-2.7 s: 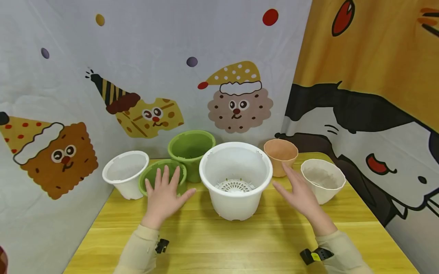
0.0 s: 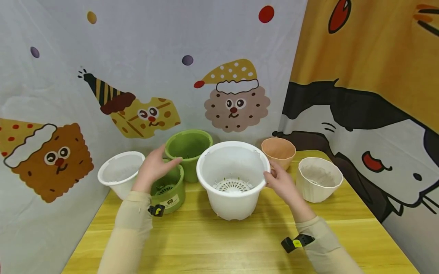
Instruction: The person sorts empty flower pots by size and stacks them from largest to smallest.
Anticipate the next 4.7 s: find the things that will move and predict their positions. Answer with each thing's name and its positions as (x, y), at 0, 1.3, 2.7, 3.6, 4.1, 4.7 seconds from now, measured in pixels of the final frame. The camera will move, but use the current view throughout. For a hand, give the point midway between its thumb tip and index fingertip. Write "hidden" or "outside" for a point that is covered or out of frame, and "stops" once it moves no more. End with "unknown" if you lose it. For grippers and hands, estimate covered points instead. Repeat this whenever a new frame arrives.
left hand: (177, 150) (164, 138) (166, 146) (167, 149) stops

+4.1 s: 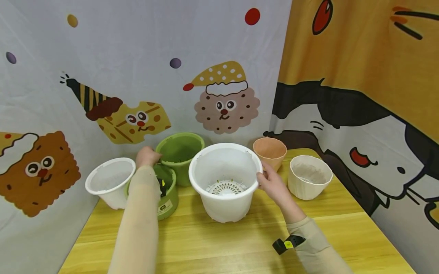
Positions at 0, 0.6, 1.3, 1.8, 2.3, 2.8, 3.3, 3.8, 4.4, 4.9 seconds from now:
larger green plastic flower pot: (180, 155) (180, 154) (180, 152) (175, 146) (169, 137) (168, 124) (171, 113) (184, 112) (202, 120) (211, 130)
left hand: (158, 157) (157, 155) (155, 147) (148, 142) (140, 136) (136, 125) (136, 114) (149, 109) (166, 112) (176, 118)

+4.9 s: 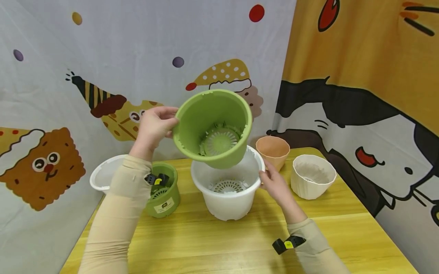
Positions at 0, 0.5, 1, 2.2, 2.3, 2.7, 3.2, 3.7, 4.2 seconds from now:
larger green plastic flower pot: (213, 129) (218, 138) (221, 146) (227, 160) (227, 161) (227, 163) stops
left hand: (179, 116) (185, 122) (191, 129) (201, 144) (201, 145) (202, 148) (202, 151) stops

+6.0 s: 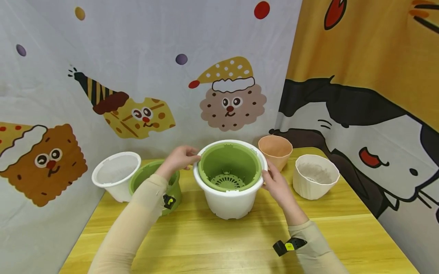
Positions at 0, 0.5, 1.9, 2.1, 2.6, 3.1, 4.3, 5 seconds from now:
left hand: (200, 156) (196, 159) (157, 165) (150, 165) (137, 170) (131, 177) (130, 188) (135, 188)

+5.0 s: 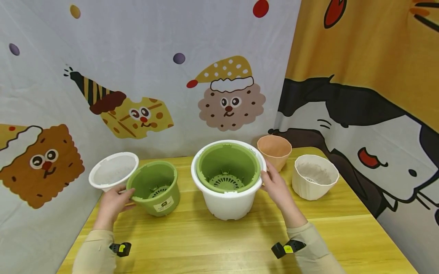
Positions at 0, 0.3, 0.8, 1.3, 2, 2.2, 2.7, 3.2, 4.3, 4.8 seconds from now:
smaller green flower pot with label: (154, 188) (153, 188) (154, 190) (154, 191) (154, 191) (155, 191) (153, 192) (152, 189) (149, 171) (149, 162)
left hand: (133, 189) (132, 190) (131, 191) (130, 191) (130, 193) (129, 193) (127, 196) (126, 196) (119, 181) (120, 170)

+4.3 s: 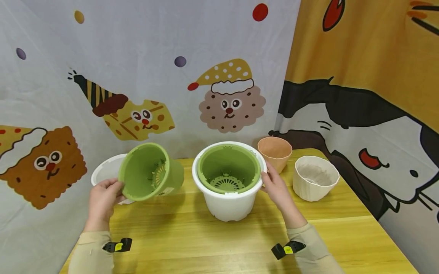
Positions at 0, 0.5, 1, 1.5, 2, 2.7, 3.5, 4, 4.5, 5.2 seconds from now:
smaller green flower pot with label: (150, 172) (150, 163) (153, 152) (164, 143) (178, 136) (199, 135) (214, 144) (220, 152) (224, 159) (225, 164)
left hand: (121, 182) (122, 171) (126, 159) (136, 149) (149, 138) (169, 132) (188, 133) (197, 139) (203, 145) (205, 151)

